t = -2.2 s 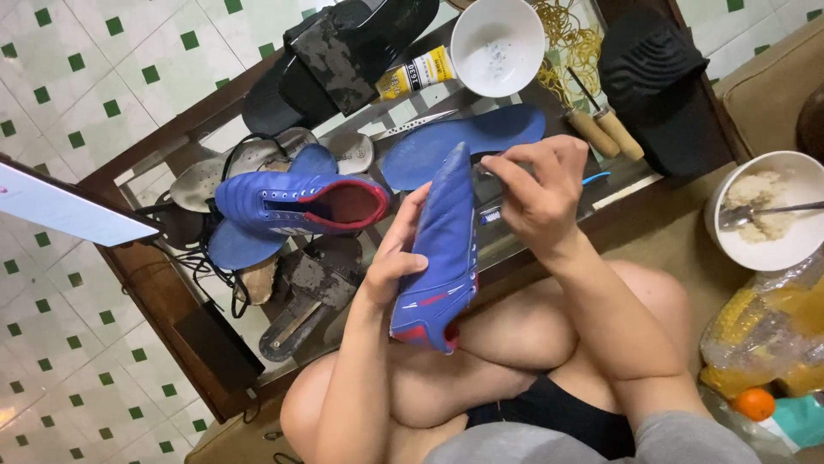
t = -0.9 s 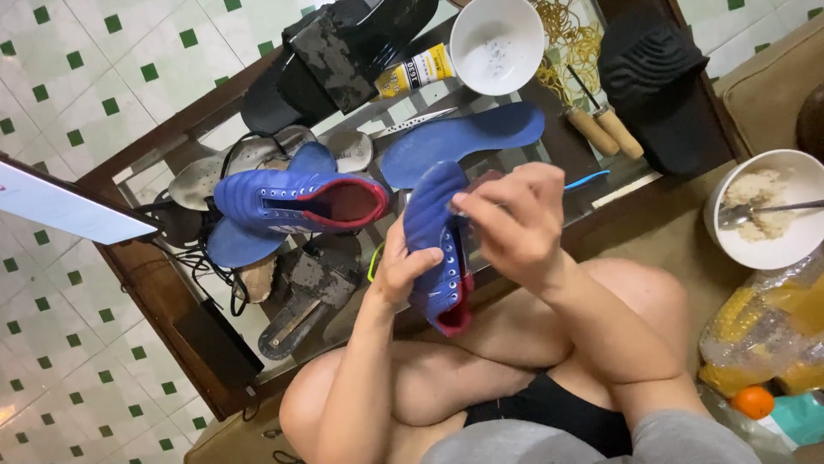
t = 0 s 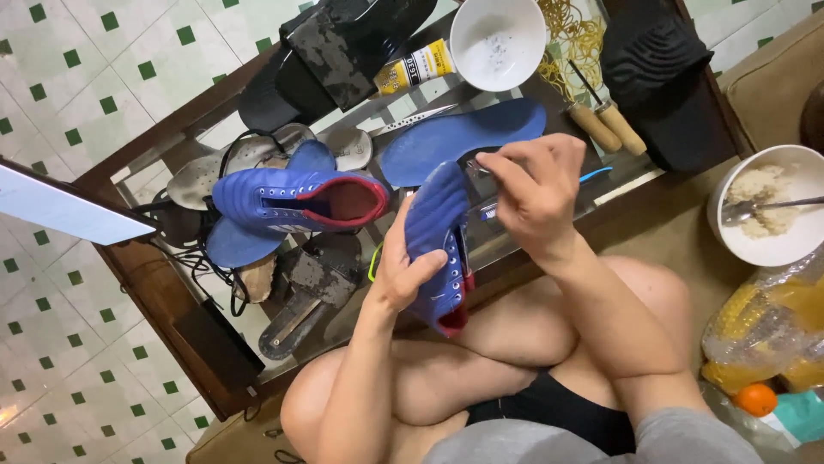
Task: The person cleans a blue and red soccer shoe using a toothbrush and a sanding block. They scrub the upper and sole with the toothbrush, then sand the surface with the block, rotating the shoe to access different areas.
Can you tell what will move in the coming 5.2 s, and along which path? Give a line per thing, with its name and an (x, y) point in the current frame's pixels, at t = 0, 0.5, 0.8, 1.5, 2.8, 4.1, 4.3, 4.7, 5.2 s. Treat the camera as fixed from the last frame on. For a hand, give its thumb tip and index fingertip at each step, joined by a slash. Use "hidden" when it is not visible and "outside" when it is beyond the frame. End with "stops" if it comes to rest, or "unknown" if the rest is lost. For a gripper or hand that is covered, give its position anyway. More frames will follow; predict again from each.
reddish-brown sanding block: (484, 168) (495, 177) (500, 174) (505, 170) (510, 161) (490, 185) (483, 176) (506, 156) (492, 185)
left hand: (448, 260)/(446, 191) (454, 260)/(457, 194) (458, 263)/(459, 196) (449, 264)/(428, 191) (449, 271)/(432, 196) (449, 264)/(450, 200) (448, 265)/(451, 194) (450, 272)/(453, 204) (454, 268)/(459, 206)
right hand: (500, 154)/(477, 158) (481, 193)/(459, 195) (489, 188)/(465, 194) (481, 208)/(469, 218) (488, 183)/(473, 191) (469, 199)/(463, 207) (490, 162)/(473, 166) (503, 159)/(484, 157) (487, 206)/(456, 208)

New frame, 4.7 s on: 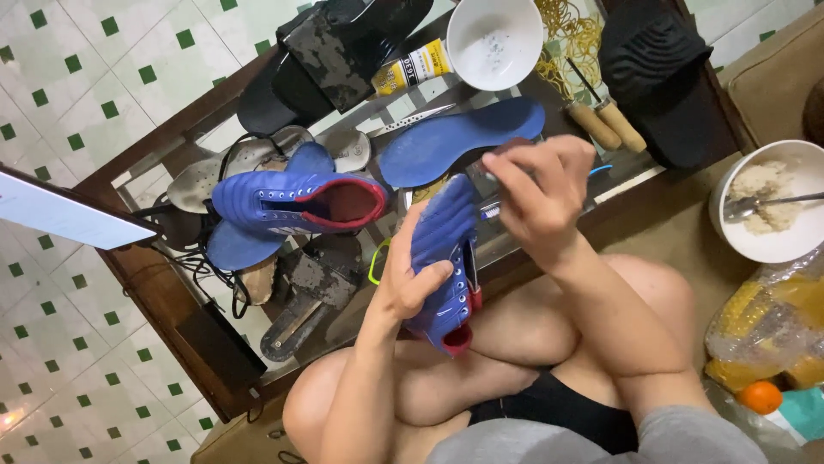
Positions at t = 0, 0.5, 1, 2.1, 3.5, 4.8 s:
blue and red soccer shoe: (444, 255) (442, 257) (440, 259) (410, 260) (424, 263) (416, 264)
reddish-brown sanding block: (502, 157) (489, 186) (479, 163) (486, 191) (482, 184) (498, 161)
left hand: (449, 273)/(451, 205) (453, 268)/(458, 207) (451, 275)/(456, 203) (390, 207)/(437, 220) (415, 214)/(430, 208) (399, 206)/(432, 219)
right hand: (500, 160)/(481, 158) (483, 207)/(453, 210) (495, 157)/(475, 155) (448, 260)/(452, 241) (448, 213)/(447, 216) (482, 180)/(472, 180)

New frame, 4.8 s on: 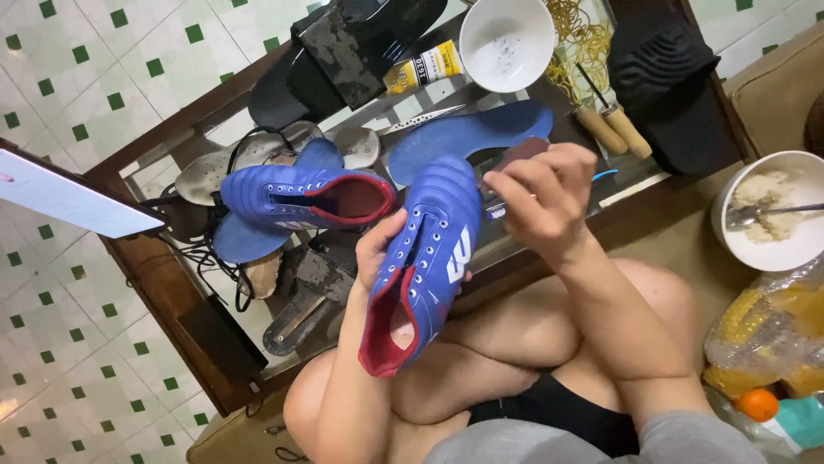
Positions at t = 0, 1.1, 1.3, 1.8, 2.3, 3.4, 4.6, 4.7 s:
reddish-brown sanding block: (515, 159) (493, 211) (490, 209) (511, 176) (514, 166) (491, 215) (502, 171) (523, 152)
left hand: (411, 202)/(443, 216) (388, 200)/(425, 217) (390, 198)/(423, 219) (399, 208)/(438, 224) (399, 211)/(415, 218) (402, 211)/(413, 200) (416, 209)/(429, 181) (415, 211)/(430, 190)
right hand: (499, 177)/(488, 177) (465, 246)/(465, 252) (459, 249)/(455, 255) (471, 199)/(472, 212) (477, 192)/(480, 197) (465, 254)/(456, 255) (467, 200)/(467, 207) (505, 171)/(490, 174)

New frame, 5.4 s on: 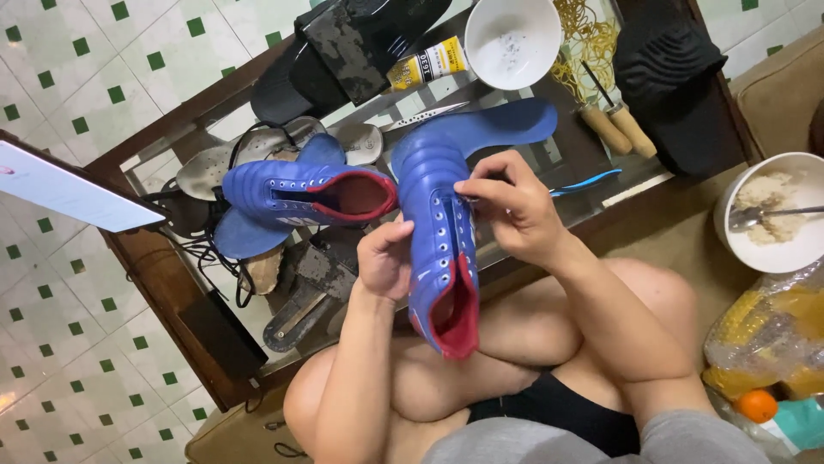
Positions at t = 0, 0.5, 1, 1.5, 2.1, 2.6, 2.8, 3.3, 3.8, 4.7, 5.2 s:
blue and red soccer shoe: (439, 242) (442, 239) (439, 242) (445, 240) (448, 233) (450, 226) (452, 227) (450, 226) (450, 230) (445, 234) (452, 235)
reddish-brown sanding block: (497, 204) (478, 245) (489, 207) (479, 208) (481, 182) (480, 194) (468, 207) (492, 173) (492, 179) (511, 152) (480, 195)
left hand: (407, 228)/(431, 200) (427, 206)/(438, 174) (430, 201)/(450, 175) (434, 209)/(442, 180) (467, 259)/(440, 173) (466, 251)/(433, 171) (470, 249)/(435, 168) (467, 251)/(435, 170) (467, 256)/(439, 171) (438, 257)/(443, 187) (469, 250)/(461, 205)
right hand: (477, 193)/(456, 188) (481, 237)/(463, 249) (453, 242)/(454, 245) (484, 184)/(479, 198) (511, 162)/(480, 174) (501, 170)/(480, 182) (482, 180)/(466, 193) (509, 152)/(493, 165) (511, 164)/(492, 171) (514, 145)/(504, 150) (478, 185)/(477, 182)

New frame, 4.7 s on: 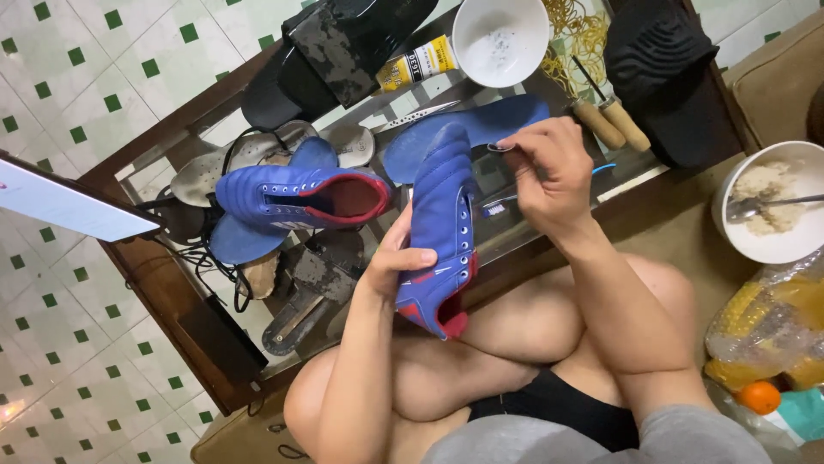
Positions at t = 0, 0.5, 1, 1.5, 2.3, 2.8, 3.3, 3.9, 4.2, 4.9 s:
reddish-brown sanding block: (503, 150) (473, 194) (457, 203) (462, 195) (469, 194) (484, 163) (482, 172) (471, 202) (492, 177) (487, 181)
left hand: (434, 257)/(438, 186) (465, 249)/(457, 204) (462, 245)/(459, 182) (459, 255)/(461, 189) (465, 256)/(449, 192) (463, 252)/(444, 178) (462, 250)/(445, 182) (468, 234)/(434, 185) (469, 237)/(436, 189) (469, 242)/(438, 188)
right hand: (507, 143)/(496, 148) (471, 184)/(470, 181) (467, 186)/(455, 197) (468, 176)/(460, 187) (481, 169)/(463, 183) (496, 144)/(479, 156) (496, 156)/(479, 167) (457, 195)/(452, 199) (455, 199)/(456, 209) (490, 163)/(482, 170)

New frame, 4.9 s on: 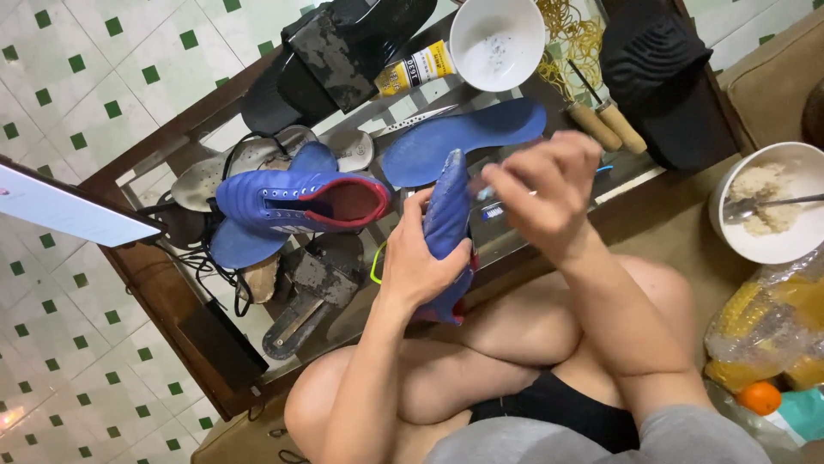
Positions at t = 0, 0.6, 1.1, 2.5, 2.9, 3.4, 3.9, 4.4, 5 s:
reddish-brown sanding block: (485, 184) (470, 208) (480, 164) (477, 198) (477, 194) (484, 154) (477, 189) (475, 172) (482, 177)
left hand: (469, 245)/(438, 191) (472, 250)/(446, 193) (467, 250)/(445, 184) (460, 254)/(456, 198) (459, 262)/(451, 202) (458, 254)/(445, 194) (453, 253)/(443, 199) (450, 249)/(439, 190) (453, 240)/(434, 193)
right hand: (488, 167)/(481, 173) (474, 184)/(460, 192) (498, 148)/(481, 157) (487, 178)/(467, 184) (481, 176)/(467, 182) (494, 145)/(487, 146) (471, 192)/(454, 198) (485, 156)/(469, 157) (461, 195)/(454, 202)

